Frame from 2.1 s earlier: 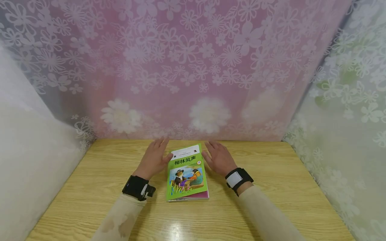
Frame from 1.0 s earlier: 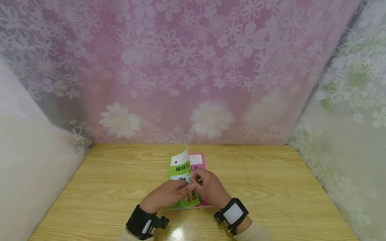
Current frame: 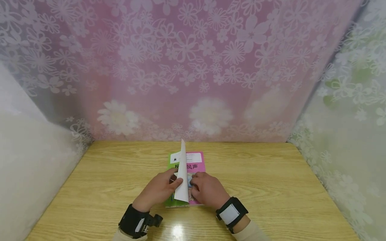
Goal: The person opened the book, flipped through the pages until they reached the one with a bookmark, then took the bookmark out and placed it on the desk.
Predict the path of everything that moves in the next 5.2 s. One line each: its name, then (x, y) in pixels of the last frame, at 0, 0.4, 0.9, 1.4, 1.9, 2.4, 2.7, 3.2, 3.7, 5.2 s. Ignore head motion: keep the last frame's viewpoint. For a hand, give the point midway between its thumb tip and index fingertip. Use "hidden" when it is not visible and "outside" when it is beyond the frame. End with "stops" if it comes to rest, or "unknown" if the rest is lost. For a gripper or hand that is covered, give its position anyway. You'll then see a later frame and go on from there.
green illustrated paperback book: (186, 178) (177, 178) (170, 178) stops
left hand: (185, 175) (158, 167) (139, 178) (160, 180) (198, 188) (197, 188) (193, 177) (170, 166) (163, 183) (172, 178)
right hand: (195, 185) (194, 186) (194, 186) (194, 186) (194, 183) (194, 178) (197, 168) (191, 184) stops

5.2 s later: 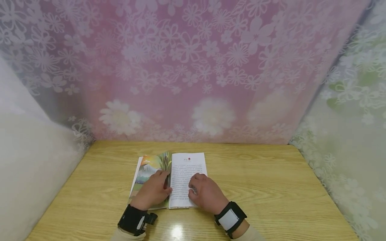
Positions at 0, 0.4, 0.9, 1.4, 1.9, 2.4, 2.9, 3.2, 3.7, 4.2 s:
left hand: (173, 179) (176, 179) (197, 187) (202, 194) (201, 188) (187, 171) (166, 164) (166, 177) (167, 186) (172, 184)
right hand: (193, 188) (193, 189) (196, 183) (200, 179) (196, 180) (199, 172) (193, 187) stops

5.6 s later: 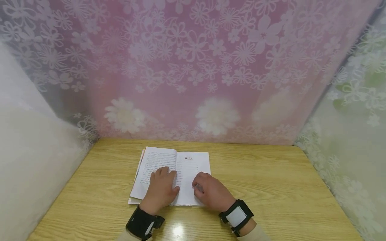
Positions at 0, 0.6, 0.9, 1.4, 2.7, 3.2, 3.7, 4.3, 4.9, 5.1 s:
left hand: (180, 181) (203, 190) (202, 190) (198, 178) (165, 173) (167, 182) (174, 174) (178, 177) (178, 176) (182, 177)
right hand: (198, 187) (201, 180) (201, 179) (204, 173) (199, 185) stops

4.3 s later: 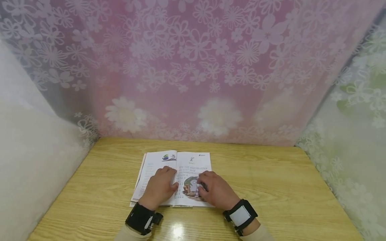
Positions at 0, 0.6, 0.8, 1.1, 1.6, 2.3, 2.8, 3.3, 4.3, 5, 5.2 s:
left hand: (180, 177) (179, 177) (184, 178) (196, 185) (203, 189) (195, 173) (176, 161) (173, 177) (179, 177) (193, 182) (203, 188)
right hand: (201, 185) (201, 186) (201, 186) (202, 186) (201, 184) (205, 172) (200, 185) (200, 187) (199, 186) (201, 184) (204, 181)

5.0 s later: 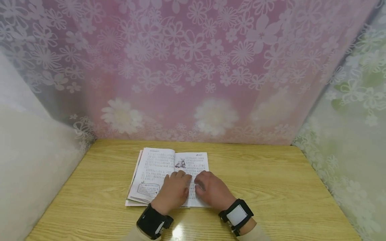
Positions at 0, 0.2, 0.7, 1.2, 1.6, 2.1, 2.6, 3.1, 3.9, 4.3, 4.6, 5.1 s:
cream bookmark with patterned ends: hidden hidden hidden hidden (180, 182) (180, 182) (180, 182) (180, 182) (180, 182) (180, 182) (180, 182) (174, 176)
left hand: (190, 182) (199, 188) (202, 189) (194, 170) (193, 171) (170, 175) (157, 179) (152, 188) (175, 174) stops
right hand: (198, 184) (201, 182) (203, 175) (205, 170) (202, 177) (199, 184) (200, 184) (200, 185) (199, 185) (198, 185) (198, 185) (178, 197)

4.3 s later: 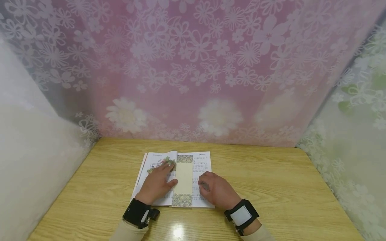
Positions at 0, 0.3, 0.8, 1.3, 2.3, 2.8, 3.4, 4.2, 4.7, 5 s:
green illustrated paperback book: (175, 179) (174, 179) (174, 178) (174, 179) (173, 178) (174, 179) (174, 178) (175, 179) (177, 178) (191, 178)
cream bookmark with patterned ends: (184, 179) (184, 179) (180, 177) (178, 180) (234, 199) (235, 174) stops
left hand: (178, 172) (177, 171) (177, 172) (176, 173) (176, 174) (176, 174) (174, 174) (143, 196) (157, 177) (193, 181)
right hand: (202, 186) (202, 186) (181, 197) (177, 203) (245, 191) (235, 186) (218, 196) (200, 198) (201, 198) (206, 198)

